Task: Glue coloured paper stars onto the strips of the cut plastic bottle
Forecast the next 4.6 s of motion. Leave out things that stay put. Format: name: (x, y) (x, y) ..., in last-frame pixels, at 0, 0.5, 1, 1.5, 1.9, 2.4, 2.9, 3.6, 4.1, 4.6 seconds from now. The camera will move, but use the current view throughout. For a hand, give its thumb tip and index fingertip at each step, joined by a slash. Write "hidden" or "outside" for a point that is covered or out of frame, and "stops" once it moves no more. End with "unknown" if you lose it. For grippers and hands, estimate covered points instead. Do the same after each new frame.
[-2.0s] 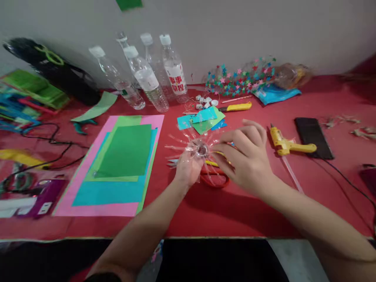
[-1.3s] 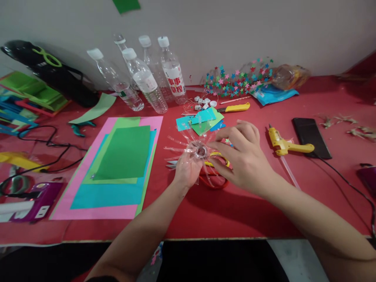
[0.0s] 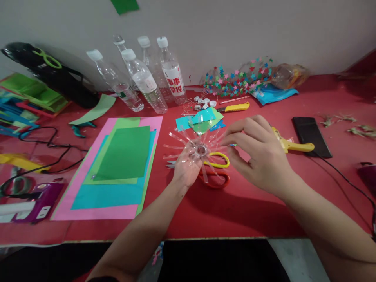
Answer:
left hand: (196, 148)/(197, 144) (199, 149)/(196, 143) (200, 149)/(198, 145) (198, 150)/(198, 146) (199, 150)/(198, 146) (204, 149)/(203, 143) stops
right hand: (231, 145)/(222, 150) (217, 155)/(213, 156) (213, 158)/(209, 157) (216, 154)/(212, 152) (219, 151)/(218, 159) (225, 143)/(228, 152) (221, 151)/(220, 151) (222, 146)/(223, 153) (238, 141)/(236, 142) (217, 158)/(209, 153)

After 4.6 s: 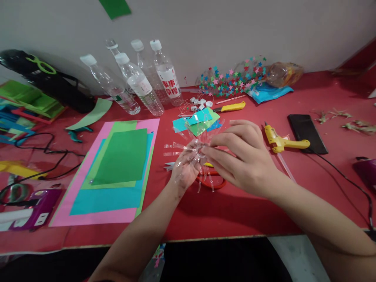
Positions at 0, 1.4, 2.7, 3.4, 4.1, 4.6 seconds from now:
right hand: (212, 159)/(203, 154) (212, 156)/(211, 154) (211, 154)/(214, 157) (214, 155)/(216, 156) (216, 153)/(215, 150) (213, 151)/(206, 148)

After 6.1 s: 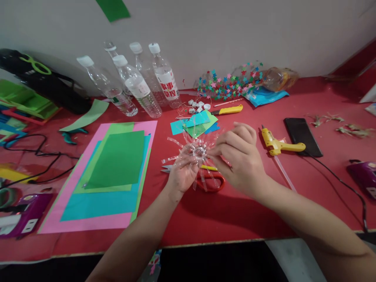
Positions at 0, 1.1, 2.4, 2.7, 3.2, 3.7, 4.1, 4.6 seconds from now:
right hand: (210, 151)/(211, 159) (214, 151)/(212, 155) (211, 152)/(208, 144) (209, 154)/(207, 149) (207, 152)/(206, 153) (209, 155)/(206, 156) (209, 156)/(209, 151) (214, 156)/(213, 152)

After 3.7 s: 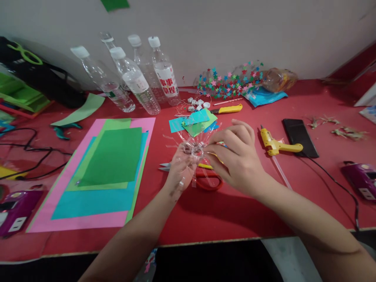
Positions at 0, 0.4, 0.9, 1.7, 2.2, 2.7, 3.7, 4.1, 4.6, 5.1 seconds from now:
clear plastic bottle top cut into strips: (197, 150) (198, 151) (196, 150) (199, 151) (200, 153) (199, 152) (197, 152) (198, 153) (201, 157) (200, 159)
left hand: (200, 157)/(192, 147) (200, 158)/(191, 149) (199, 156)/(190, 147) (201, 158)/(191, 148) (202, 159)/(191, 149) (201, 160)/(194, 148) (195, 158)/(194, 146) (197, 159)/(195, 148) (199, 162)/(198, 149) (196, 159)/(199, 150)
right hand: (209, 153)/(206, 154) (209, 155)/(209, 150) (214, 154)/(213, 150) (214, 152)/(213, 152) (213, 152)/(212, 156) (213, 158)/(208, 153) (233, 131)/(231, 128) (223, 130)/(222, 128) (232, 135)/(229, 133) (234, 132)/(226, 136)

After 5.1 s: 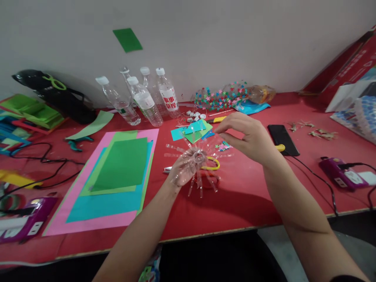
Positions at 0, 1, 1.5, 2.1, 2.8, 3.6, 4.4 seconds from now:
left hand: (196, 159)/(198, 151) (193, 153)/(197, 154) (192, 153)/(195, 155) (195, 153)/(197, 156) (195, 152)/(198, 157) stops
right hand: (222, 133)/(217, 136) (213, 149)/(209, 147) (212, 151)/(203, 150) (211, 152)/(207, 151) (210, 155)/(203, 151) (209, 155)/(207, 153) (210, 154)/(211, 161)

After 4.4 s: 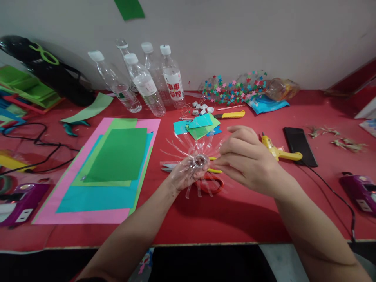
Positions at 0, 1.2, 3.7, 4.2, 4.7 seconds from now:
right hand: (218, 164)/(219, 171) (217, 169)/(212, 165) (207, 160)/(208, 169) (206, 165)/(208, 167) (205, 166)/(210, 172)

